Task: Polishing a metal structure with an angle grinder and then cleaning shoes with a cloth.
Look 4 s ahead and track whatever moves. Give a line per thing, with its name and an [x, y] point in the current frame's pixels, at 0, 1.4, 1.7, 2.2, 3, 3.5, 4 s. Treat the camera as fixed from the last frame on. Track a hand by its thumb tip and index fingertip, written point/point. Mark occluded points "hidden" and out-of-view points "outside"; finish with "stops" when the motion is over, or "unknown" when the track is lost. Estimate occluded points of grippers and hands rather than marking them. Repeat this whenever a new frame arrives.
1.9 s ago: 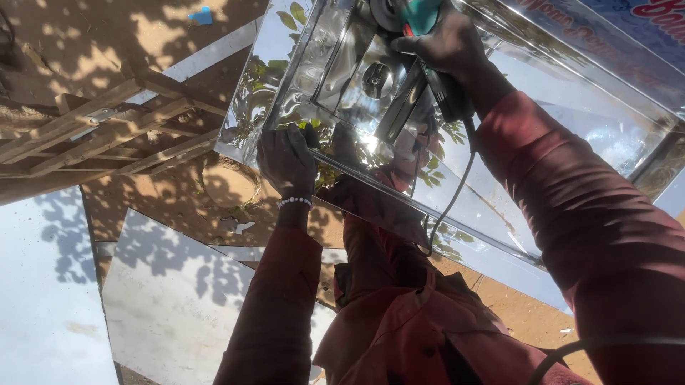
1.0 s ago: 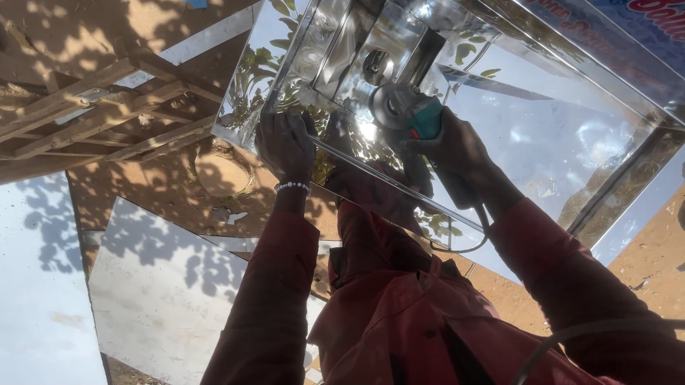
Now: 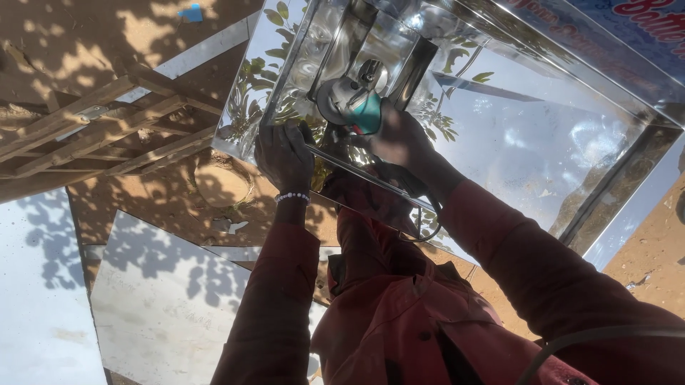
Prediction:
teal angle grinder: [377, 126] [388, 155] [372, 154] [414, 157] [454, 201] [446, 199] [432, 230]
round black polishing disc: [337, 101] [347, 129] [327, 128] [370, 130] [418, 125] [430, 116] [413, 143]
left hand: [288, 122]/[292, 138] [291, 149]/[298, 156] [282, 229]/[300, 237] [342, 204]/[348, 208] [497, 229]/[471, 216] [424, 206]/[415, 220] [416, 206]/[411, 216]
right hand: [341, 140]/[366, 114] [351, 162]/[373, 133] [335, 158]/[348, 126] [376, 163]/[391, 144] [464, 160]/[430, 177] [438, 192]/[425, 192] [434, 222]/[417, 236]

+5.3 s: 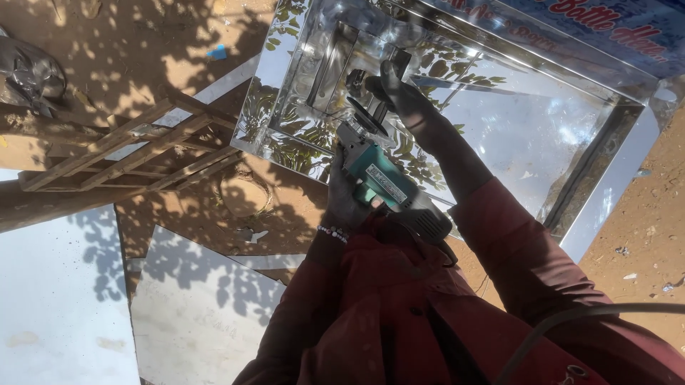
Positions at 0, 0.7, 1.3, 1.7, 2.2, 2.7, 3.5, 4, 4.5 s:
teal angle grinder: [385, 182] [382, 188] [378, 187] [376, 185] [376, 184] [387, 188] [382, 184] [377, 191] [372, 188]
round black polishing disc: [367, 117] [355, 123] [353, 120] [351, 120] [351, 118] [360, 113] [356, 111] [347, 117] [341, 121]
left hand: [338, 143]/[372, 142] [335, 144]/[372, 159] [335, 145]/[369, 163] [335, 149]/[367, 162] [339, 148]/[371, 161] [348, 148]/[380, 158] [343, 145]/[376, 160] [313, 151]/[348, 161] [314, 152]/[349, 149]
right hand: [386, 66]/[363, 92] [340, 109]/[337, 95] [361, 101]/[351, 111] [340, 96]/[329, 108] [338, 93]/[336, 99] [341, 94]/[337, 99] [337, 93]/[328, 107] [346, 113]/[348, 109] [344, 118]/[342, 111]

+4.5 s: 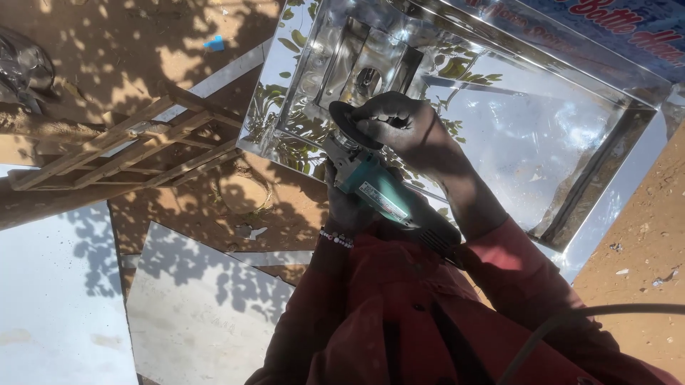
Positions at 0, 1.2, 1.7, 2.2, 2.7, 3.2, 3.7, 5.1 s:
teal angle grinder: [385, 194] [380, 188] [379, 185] [381, 180] [378, 182] [379, 192] [387, 198] [393, 189]
round black polishing disc: [355, 125] [346, 123] [352, 121] [351, 114] [412, 104] [387, 151] [400, 161] [408, 152]
left hand: [326, 156]/[362, 153] [321, 157]/[353, 148] [322, 157]/[356, 148] [323, 152]/[358, 144] [325, 150]/[356, 143] [330, 150]/[358, 143] [336, 152]/[359, 144] [349, 145]/[375, 151]
right hand: [361, 124]/[358, 115] [352, 120]/[342, 111] [363, 107]/[350, 107] [346, 129]/[348, 103] [419, 95]/[412, 109] [396, 155]/[396, 151] [409, 107]/[408, 86] [402, 64]/[398, 101]

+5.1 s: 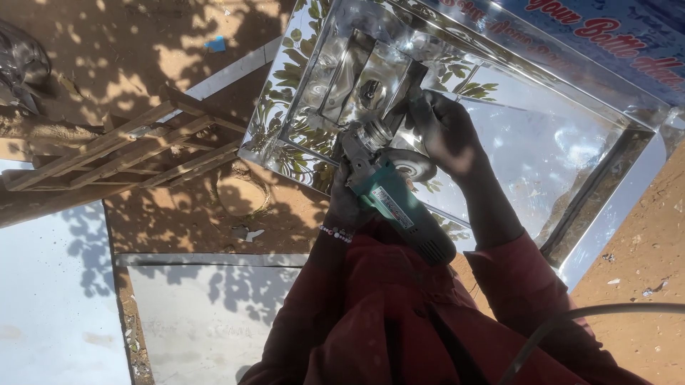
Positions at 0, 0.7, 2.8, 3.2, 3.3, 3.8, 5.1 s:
teal angle grinder: [393, 201] [387, 172] hidden hidden hidden hidden hidden
round black polishing disc: [409, 165] [398, 141] [358, 194] [356, 174] [347, 163] [252, 92] [252, 97]
green polishing compound block: hidden hidden [355, 227] [350, 208] [342, 196] hidden hidden
left hand: [350, 156]/[376, 163] [334, 132]/[362, 132] [346, 191]/[352, 199] [353, 171]/[352, 180] [349, 164]/[345, 174] [242, 108]/[239, 89] [244, 86]/[245, 93]
right hand: [407, 81]/[401, 116] [391, 216]/[404, 183] unknown

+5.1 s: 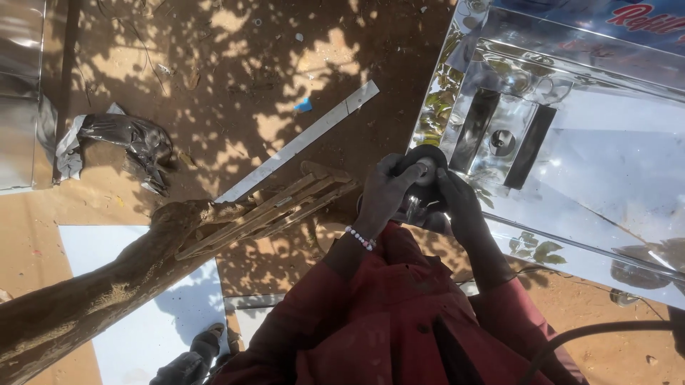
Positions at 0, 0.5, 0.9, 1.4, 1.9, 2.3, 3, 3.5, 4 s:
round black polishing disc: [423, 171] [426, 196] [422, 178] [431, 97] outside outside outside outside outside
left hand: [421, 165]/[414, 169] [424, 192]/[417, 198] [415, 173]/[411, 179] [429, 88]/[423, 98] outside outside outside outside outside
right hand: [436, 169]/[427, 174] [459, 186]/[454, 189] [441, 173]/[437, 172] [451, 130]/[445, 134] [432, 5]/[433, 13] [444, 13]/[444, 13] outside outside outside

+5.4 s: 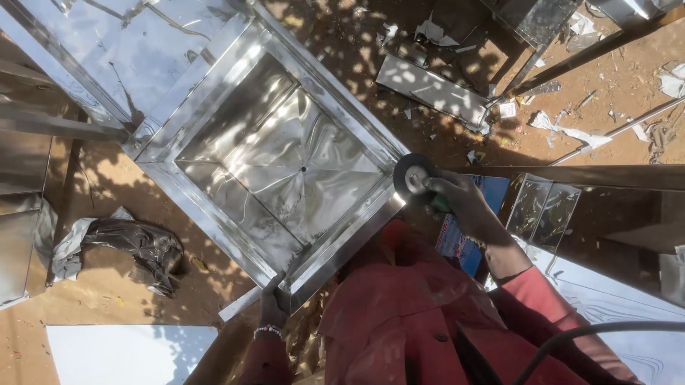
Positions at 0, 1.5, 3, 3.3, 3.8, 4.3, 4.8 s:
round black polishing disc: [415, 179] [396, 8] outside outside outside outside outside
green polishing compound block: [440, 202] [426, 31] outside outside outside outside outside
steel sink unit with square basin: [280, 166] [264, 202] [264, 202] [264, 202] [264, 202] hidden hidden
left hand: [283, 273]/[277, 298] [357, 195]/[348, 194] outside outside outside outside outside
right hand: [427, 182]/[421, 187] [408, 3]/[410, 18] outside outside outside outside outside

